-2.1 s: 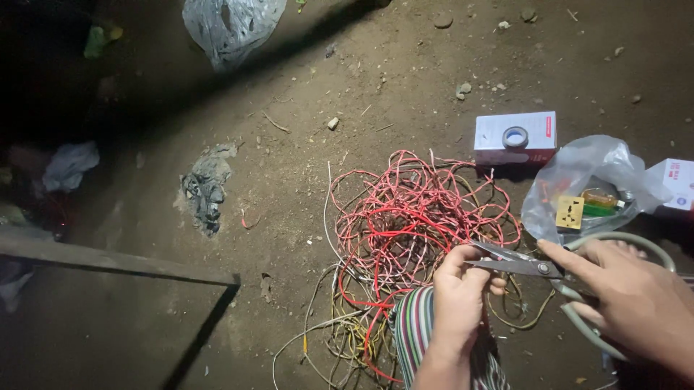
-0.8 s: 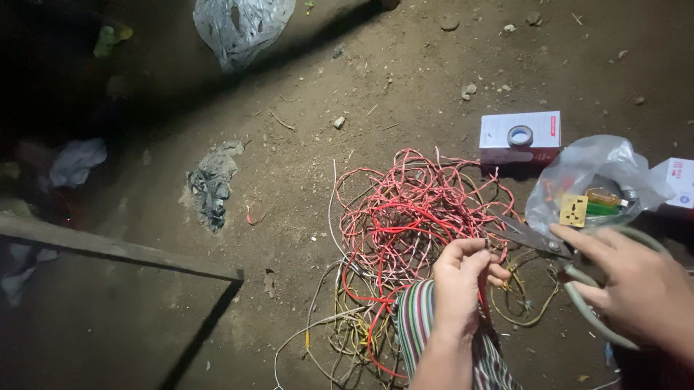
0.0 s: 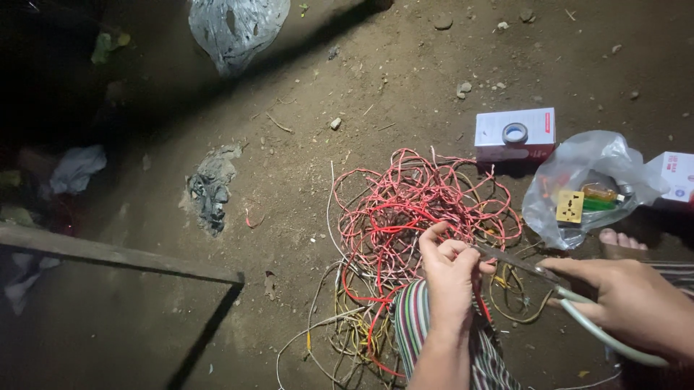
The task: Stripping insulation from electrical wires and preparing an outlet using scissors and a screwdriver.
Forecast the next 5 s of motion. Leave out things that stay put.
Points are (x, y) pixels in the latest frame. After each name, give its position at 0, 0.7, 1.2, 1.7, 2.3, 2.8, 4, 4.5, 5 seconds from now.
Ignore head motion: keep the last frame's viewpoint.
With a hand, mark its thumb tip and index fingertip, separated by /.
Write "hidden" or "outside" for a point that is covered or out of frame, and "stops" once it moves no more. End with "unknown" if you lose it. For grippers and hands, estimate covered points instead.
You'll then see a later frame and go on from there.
large scissors with pale green handles: (548, 278) (548, 279) (531, 280) (537, 280) (539, 274) (537, 272) (544, 269) (545, 267) (538, 262)
red electrical wire: (480, 300) (476, 291) (486, 277) (484, 277) (482, 277) stops
left hand: (470, 255)/(446, 225) (467, 245)/(469, 242) (450, 244)/(452, 243) (455, 244)/(454, 245) (460, 243)/(454, 240) (461, 243)/(461, 243) (470, 242)/(466, 230) (467, 239)/(466, 231) (462, 237)/(464, 227)
right hand: (559, 311)/(549, 267) (564, 305)/(546, 264) (547, 308)/(530, 265) (542, 304)/(530, 264) (531, 314)/(530, 259) (530, 298)/(533, 257) (529, 288)/(536, 258) (531, 285)/(536, 257) (530, 305)/(534, 251)

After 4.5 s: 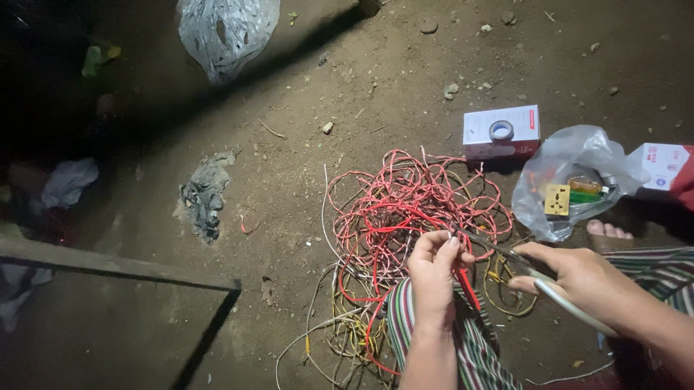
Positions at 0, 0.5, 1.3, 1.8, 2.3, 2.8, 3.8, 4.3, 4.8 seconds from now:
left hand: (452, 243)/(451, 235) (448, 241)/(450, 231) (446, 238)/(450, 233) (443, 238)/(448, 239) (444, 241)/(447, 239) (444, 242)/(446, 240) (446, 243)/(441, 242) (447, 246)/(445, 245) (443, 245)/(448, 250)
right hand: (516, 287)/(522, 259) (517, 306)/(520, 253) (522, 287)/(527, 248) (522, 311)/(528, 252) (519, 299)/(526, 253) (521, 294)/(528, 254) (522, 297)/(527, 261) (520, 302)/(524, 275) (522, 299)/(530, 266)

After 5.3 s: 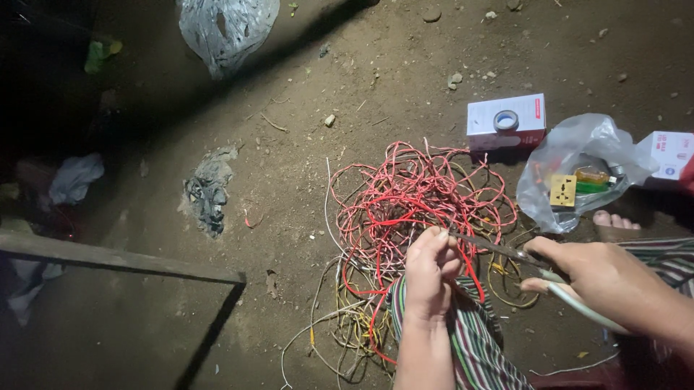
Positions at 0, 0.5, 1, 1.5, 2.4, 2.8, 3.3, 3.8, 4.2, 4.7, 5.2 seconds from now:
large scissors with pale green handles: (535, 263) (530, 261) (530, 260) (531, 259) (532, 259) (533, 260) (538, 260) (550, 253) (550, 252) (548, 260) (546, 259)
red electrical wire: (471, 270) (469, 270) (470, 269) (471, 269) (472, 269) (475, 274) (480, 281) (472, 276) (475, 280) (475, 245) (476, 274)
left hand: (442, 234)/(445, 235) (443, 232)/(443, 234) (448, 235)/(446, 234) (452, 235)/(451, 237) (445, 234)/(450, 234) (442, 233)/(442, 231) (442, 244)/(452, 256) (459, 242)/(463, 238) (463, 238)/(464, 236) (464, 234)/(463, 232) (452, 244)/(457, 241)
right hand: (530, 291)/(536, 257) (527, 294)/(532, 252) (530, 306)/(533, 250) (527, 296)/(533, 250) (529, 289)/(535, 248) (528, 290)/(533, 253) (538, 292)/(537, 249) (553, 281)/(555, 241) (550, 281)/(557, 244) (537, 286)/(553, 251) (545, 289)/(549, 258)

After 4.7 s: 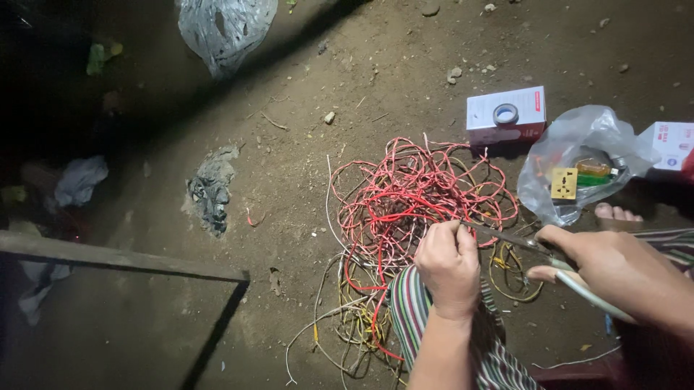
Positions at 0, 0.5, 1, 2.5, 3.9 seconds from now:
large scissors with pale green handles: (545, 255) (543, 254) (546, 248) (529, 240) (544, 213)
red electrical wire: (473, 241) (474, 270) (468, 268) (465, 264) (475, 281)
left hand: (462, 230)/(460, 228) (450, 241)/(455, 238) (454, 234)/(458, 236) (443, 238)/(447, 230) (487, 248)/(494, 241)
right hand: (535, 281)/(551, 246) (543, 284)/(546, 252) (543, 277)/(549, 243) (531, 273)/(524, 222) (525, 240)/(517, 199)

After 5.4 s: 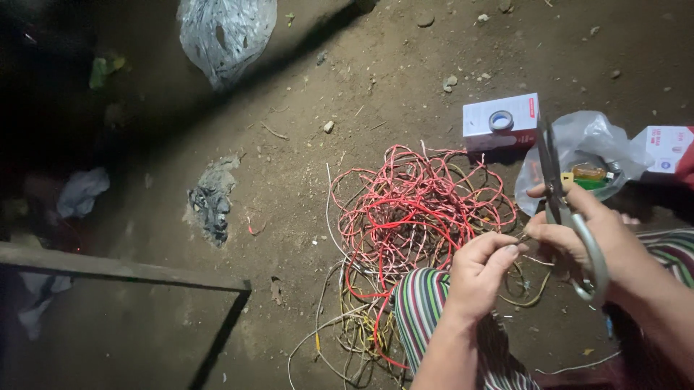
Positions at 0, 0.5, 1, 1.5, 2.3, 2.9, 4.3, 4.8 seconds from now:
large scissors with pale green handles: (560, 206) (530, 240) (525, 238) (524, 244) (525, 253) (521, 248) (518, 243) (521, 243)
red electrical wire: (516, 242) (480, 286) (473, 277) (474, 276) (478, 269) stops
left hand: (512, 251)/(520, 248) (473, 245)/(483, 230) (460, 239)/(468, 239) (460, 241)/(469, 239) (459, 245)/(468, 240) (455, 246)/(465, 241) (453, 247)/(459, 234) (455, 247)/(462, 233)
right hand: (536, 234)/(531, 193) (556, 275)/(529, 223) (552, 276)/(520, 210) (530, 315)/(523, 217) (531, 287)/(522, 225) (528, 282)/(516, 219) (526, 277)/(511, 217) (531, 271)/(512, 215)

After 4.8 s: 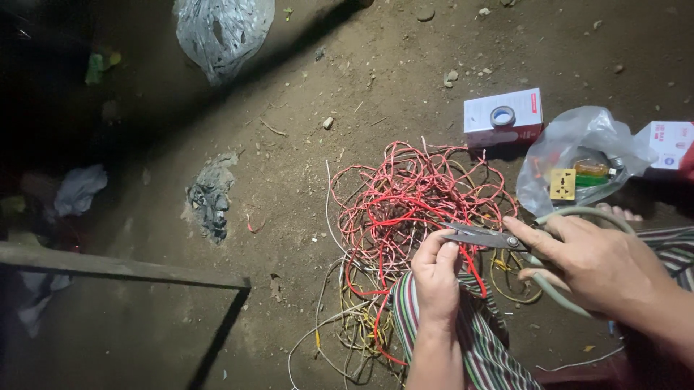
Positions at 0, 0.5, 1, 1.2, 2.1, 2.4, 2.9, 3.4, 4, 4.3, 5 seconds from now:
large scissors with pale green handles: (519, 244) (519, 242) (519, 243) (519, 243) (543, 236) (540, 232) (547, 219) (531, 232) (528, 246) (530, 246) (550, 224)
red electrical wire: (473, 269) (472, 268) (473, 267) (473, 267) (512, 261) (514, 260) (510, 249) (505, 255) (507, 255) (508, 255) (515, 254)
left hand: (452, 248)/(459, 233) (451, 248)/(458, 233) (451, 248)/(458, 233) (451, 248)/(458, 233) (501, 270)/(512, 264) (506, 264)/(513, 263) (504, 254)/(502, 247) (506, 261)/(501, 261) (507, 263)/(499, 267) (509, 264)/(499, 268) (512, 266)/(513, 261)
right hand: (529, 272)/(512, 215) (528, 270)/(509, 216) (529, 272)/(512, 218) (530, 272)/(511, 218) (532, 268)/(516, 219) (530, 260)/(525, 213) (527, 244)/(527, 207) (522, 264)/(517, 216) (526, 271)/(517, 220) (524, 269)/(516, 222) (530, 246)/(537, 206)

